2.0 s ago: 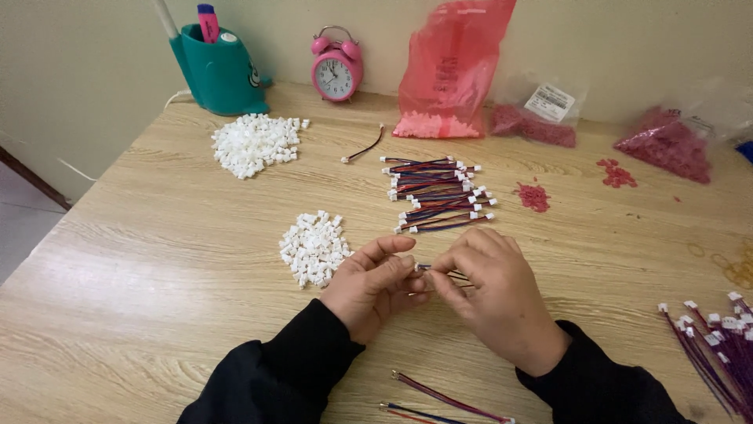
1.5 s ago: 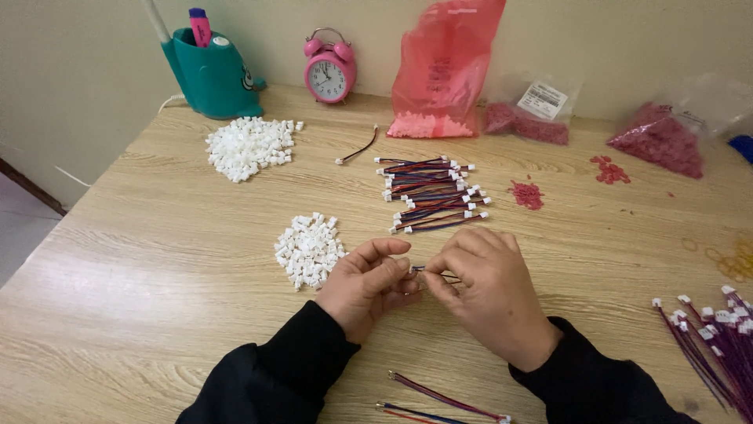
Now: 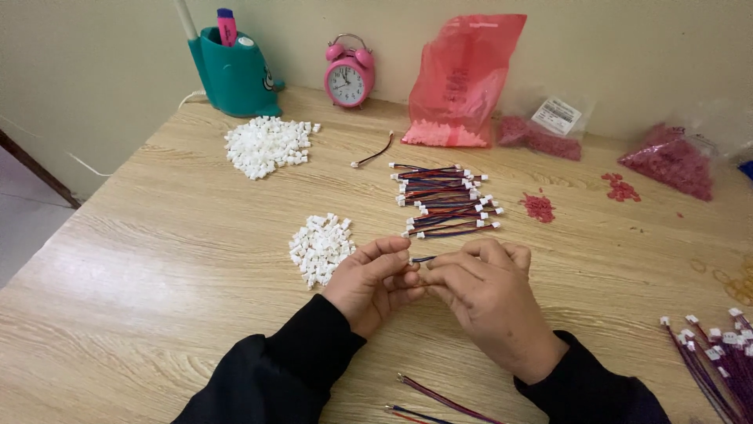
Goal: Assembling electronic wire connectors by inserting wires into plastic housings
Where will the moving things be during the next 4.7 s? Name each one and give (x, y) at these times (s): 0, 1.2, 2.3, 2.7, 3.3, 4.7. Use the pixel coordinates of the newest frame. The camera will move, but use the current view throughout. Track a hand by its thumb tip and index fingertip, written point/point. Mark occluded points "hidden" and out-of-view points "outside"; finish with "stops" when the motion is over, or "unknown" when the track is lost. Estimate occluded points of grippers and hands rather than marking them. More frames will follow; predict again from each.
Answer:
multicolored wire cable with white plug: (431, 259) (438, 265) (439, 270) (444, 231) (455, 233) (455, 233)
multicolored wire cable with white plug: (449, 403) (449, 403) (449, 403) (449, 403) (449, 403) (458, 277)
left hand: (407, 257)/(404, 245) (414, 263)/(413, 251) (420, 267)/(417, 256) (409, 255)/(410, 242) (412, 271)/(420, 248) (420, 280)/(422, 286)
right hand: (427, 284)/(421, 279) (436, 272)/(444, 276) (435, 269)/(443, 280) (433, 237)/(440, 236) outside/(501, 416) (490, 274)/(487, 246)

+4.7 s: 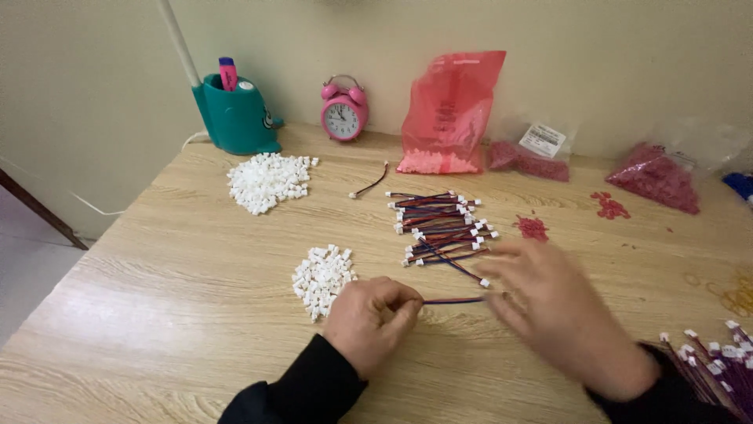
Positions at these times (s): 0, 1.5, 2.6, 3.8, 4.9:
multicolored wire cable with white plug: (452, 300) (430, 284) (436, 308) (436, 306) (443, 311)
left hand: (416, 305)/(419, 310) (412, 286)/(414, 287) (366, 284)/(364, 267) (418, 295)/(419, 301) (412, 292)/(417, 297)
right hand: (483, 295)/(478, 268) (441, 288)/(442, 298) (433, 306)/(437, 316) (441, 306)/(450, 319) (435, 307)/(444, 318)

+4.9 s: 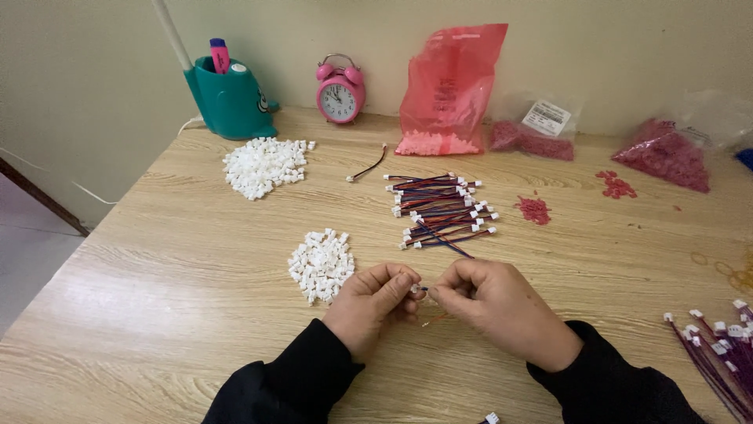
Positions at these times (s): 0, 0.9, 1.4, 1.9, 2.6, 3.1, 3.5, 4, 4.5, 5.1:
multicolored wire cable with white plug: (440, 297) (441, 298) (430, 281) (425, 279) (431, 282) (430, 283) (429, 286) (424, 266) (451, 265) (439, 267)
multicolored wire cable with white plug: (487, 420) (487, 420) (487, 420) (487, 420) (487, 420) (487, 420) (487, 420) (487, 420) (451, 386) (426, 293)
left hand: (410, 278)/(415, 283) (418, 290)/(423, 286) (405, 277)/(410, 269) (404, 276)/(410, 269) (408, 280)/(416, 274) (409, 281)/(415, 276) (411, 283)/(417, 277) (403, 265)/(408, 260) (422, 285)/(427, 272) (432, 304)/(441, 304)
right hand: (433, 292)/(442, 304) (433, 294)/(443, 307) (428, 288)/(419, 287) (426, 296)/(422, 292) (438, 287)/(441, 288) (435, 287)/(442, 290) (432, 286)/(437, 291) (433, 324)/(427, 288) (486, 363)/(498, 363) (457, 310)/(450, 278)

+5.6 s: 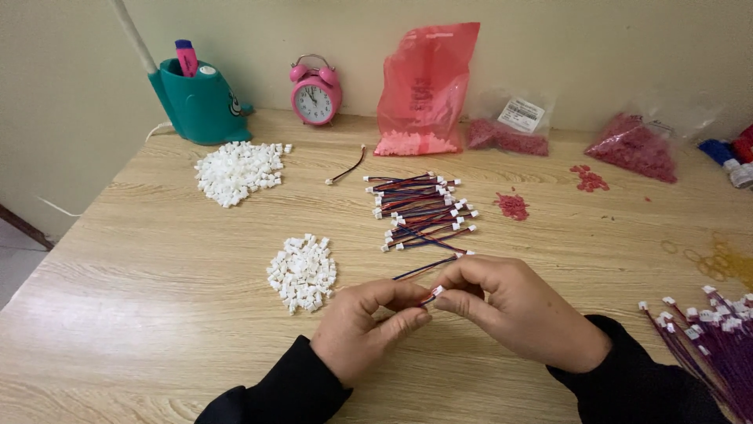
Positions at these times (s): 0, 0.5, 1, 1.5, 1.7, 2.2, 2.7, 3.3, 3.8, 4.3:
multicolored wire cable with white plug: (426, 300) (431, 284) (410, 302) (413, 291) (412, 294) (409, 296) (400, 300) (417, 306) (428, 306) (419, 294)
left hand: (425, 316)/(428, 297) (392, 295)/(396, 301) (406, 303)/(405, 314) (403, 293)/(402, 297) (403, 294)/(401, 301) (400, 294)/(402, 297) (407, 293)/(402, 304) (329, 238)/(321, 241) (369, 260)/(364, 264) (373, 276)/(374, 270)
right hand: (435, 301)/(428, 299) (469, 270)/(470, 284) (414, 311)/(413, 302) (424, 292)/(426, 305) (422, 295)/(432, 312) (422, 293)/(409, 294) (423, 297)/(432, 313) (417, 303)/(424, 315) (418, 299)/(429, 314) (422, 294)/(425, 303)

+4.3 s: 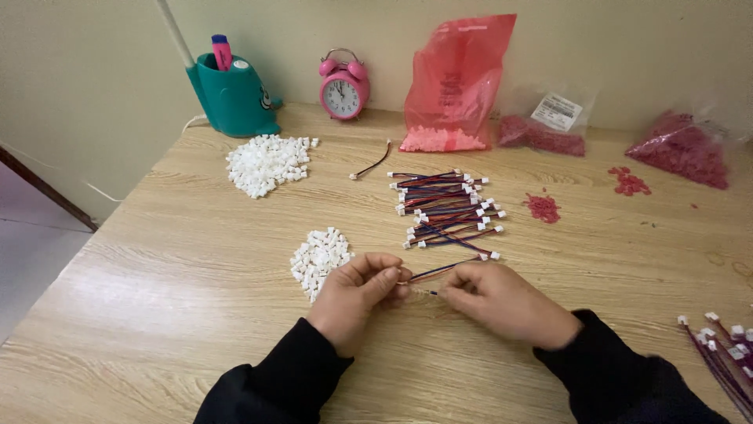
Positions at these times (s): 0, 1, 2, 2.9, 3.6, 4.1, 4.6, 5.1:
multicolored wire cable with white plug: (440, 294) (436, 291) (437, 296) (429, 294) (423, 286) (422, 278) stops
left hand: (394, 273)/(395, 267) (405, 284)/(407, 273) (410, 287)/(412, 279) (412, 288)/(414, 278) (410, 282)/(411, 276) (401, 279)/(405, 272) stops
right hand: (443, 294)/(446, 303) (429, 287)/(435, 297) (437, 293)/(446, 302) (429, 288)/(433, 301) (424, 285)/(422, 294) (429, 286)/(432, 293) (437, 287)/(440, 294) (436, 286)/(442, 291)

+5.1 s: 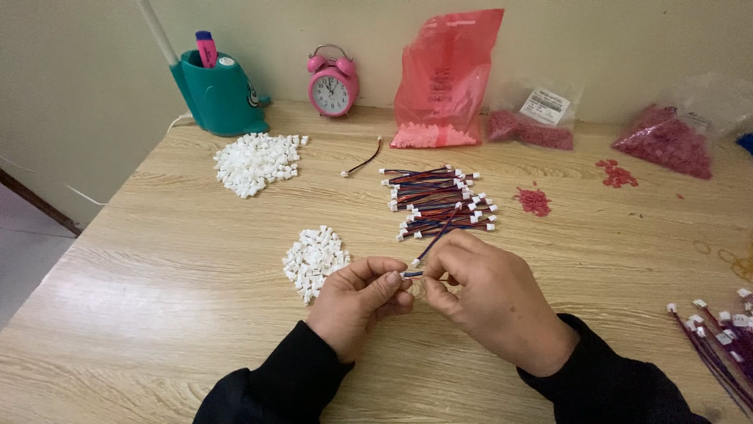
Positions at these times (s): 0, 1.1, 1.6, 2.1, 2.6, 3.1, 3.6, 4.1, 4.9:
multicolored wire cable with white plug: (418, 274) (411, 277) (411, 281) (409, 279) (422, 240) hidden hidden hidden hidden
bunch of wire cables: (709, 352) (709, 352) (709, 352) (709, 352) (709, 352) (725, 362) (636, 343) (485, 336) (461, 331)
left hand: (396, 279)/(398, 270) (404, 278)/(404, 271) (404, 283)/(406, 281) (400, 277)/(402, 270) (425, 249)/(416, 223) (425, 235)/(426, 224) (441, 315)/(454, 294) (501, 356)/(462, 303) (440, 343)/(438, 294)
right hand: (431, 281)/(436, 286) (415, 281)/(412, 278) (417, 284)/(421, 293) (413, 280)/(419, 285) (512, 273)/(509, 254) outside (658, 403)/(670, 382) (601, 381)/(595, 347) (569, 323)/(564, 305)

